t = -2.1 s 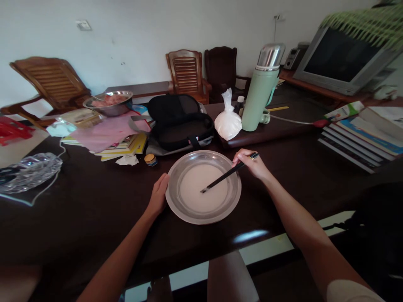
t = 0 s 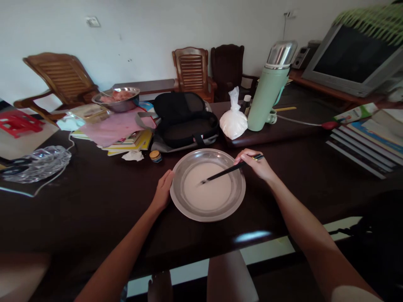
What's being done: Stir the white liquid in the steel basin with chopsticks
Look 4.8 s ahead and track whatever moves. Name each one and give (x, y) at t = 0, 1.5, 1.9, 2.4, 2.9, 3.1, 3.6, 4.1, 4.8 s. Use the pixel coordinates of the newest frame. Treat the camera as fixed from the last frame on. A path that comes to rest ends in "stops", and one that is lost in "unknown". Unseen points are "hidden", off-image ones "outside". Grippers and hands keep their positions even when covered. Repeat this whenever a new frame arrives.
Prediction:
pair of black chopsticks: (232, 169) (239, 170) (239, 171) (232, 170) (240, 169) (234, 168) (241, 170) (231, 172) (231, 170)

